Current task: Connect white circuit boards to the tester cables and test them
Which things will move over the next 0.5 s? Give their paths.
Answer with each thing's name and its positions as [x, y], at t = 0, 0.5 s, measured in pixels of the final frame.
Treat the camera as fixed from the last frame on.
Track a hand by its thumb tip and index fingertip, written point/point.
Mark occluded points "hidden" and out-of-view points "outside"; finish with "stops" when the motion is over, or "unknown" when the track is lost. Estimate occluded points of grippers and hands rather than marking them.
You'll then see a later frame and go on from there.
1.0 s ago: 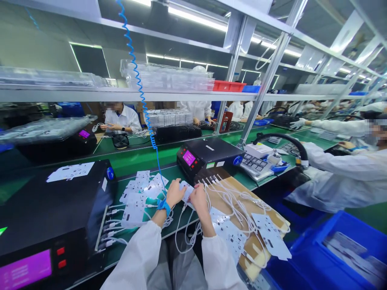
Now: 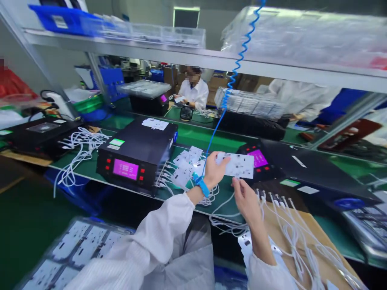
white circuit board: [235, 165] [223, 161]
left hand: [231, 156]/[226, 155] [217, 155]/[211, 153]
right hand: [233, 178]/[231, 187] [231, 169]/[233, 176]

